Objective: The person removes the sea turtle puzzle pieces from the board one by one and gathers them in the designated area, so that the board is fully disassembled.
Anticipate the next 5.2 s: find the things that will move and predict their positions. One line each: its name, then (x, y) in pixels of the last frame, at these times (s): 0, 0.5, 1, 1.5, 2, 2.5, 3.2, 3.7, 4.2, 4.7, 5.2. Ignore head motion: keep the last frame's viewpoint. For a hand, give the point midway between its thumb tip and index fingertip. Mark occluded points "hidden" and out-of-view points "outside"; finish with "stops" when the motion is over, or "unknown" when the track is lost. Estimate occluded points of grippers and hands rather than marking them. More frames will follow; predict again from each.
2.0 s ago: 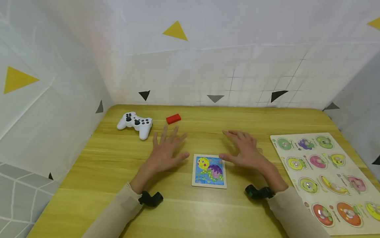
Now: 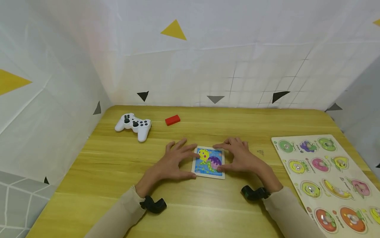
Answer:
right hand: (219, 158) (218, 158) (217, 158) (217, 154) (211, 150) stops

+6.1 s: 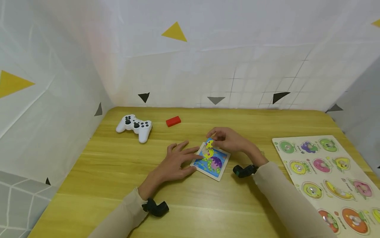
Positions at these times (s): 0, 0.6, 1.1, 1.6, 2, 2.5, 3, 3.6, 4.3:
blue and yellow corner jigsaw piece: (210, 143) (216, 138) (217, 139) (214, 136) (210, 132) (207, 128) stops
right hand: (214, 141) (219, 137) (220, 139) (218, 136) (214, 131) (210, 126) (211, 126) (216, 142) (215, 151)

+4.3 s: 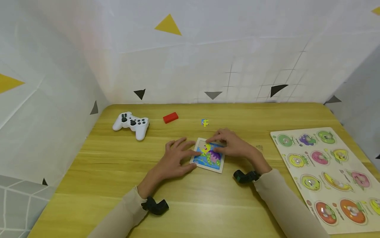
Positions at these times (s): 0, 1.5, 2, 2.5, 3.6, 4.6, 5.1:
yellow and blue edge jigsaw piece: (210, 147) (208, 147) (209, 147) (209, 146) (209, 146) (215, 139) (215, 138)
right hand: (213, 147) (209, 147) (209, 148) (209, 149) (211, 147) (218, 140) (219, 139)

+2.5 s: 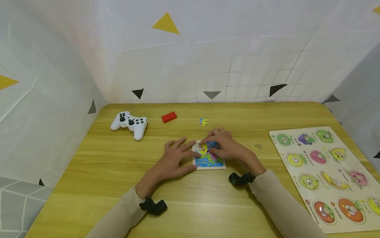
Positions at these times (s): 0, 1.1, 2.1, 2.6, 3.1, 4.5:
yellow and blue edge jigsaw piece: (207, 146) (208, 145) (214, 139) (214, 138) (216, 135) (218, 123)
right hand: (208, 148) (210, 147) (217, 139) (218, 138) (220, 135) (221, 124)

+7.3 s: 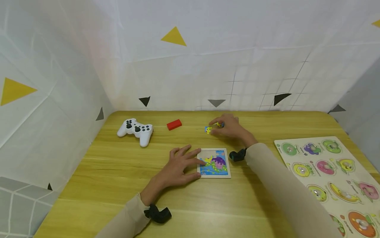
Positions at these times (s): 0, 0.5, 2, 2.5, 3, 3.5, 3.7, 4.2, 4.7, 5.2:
right hand: (214, 129) (211, 126) (221, 151) (222, 159) (223, 160) (223, 160) (223, 159) (223, 156) (224, 155) (227, 148)

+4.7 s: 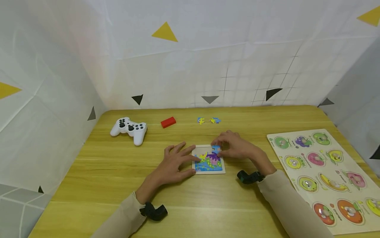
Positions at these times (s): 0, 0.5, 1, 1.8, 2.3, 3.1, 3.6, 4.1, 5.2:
blue and purple corner jigsaw piece: (216, 149) (219, 144) (223, 134) (228, 126) (228, 122) (226, 120) stops
right hand: (219, 151) (221, 144) (226, 134) (231, 125) (231, 122) (230, 120) (229, 119) (232, 117) (217, 137)

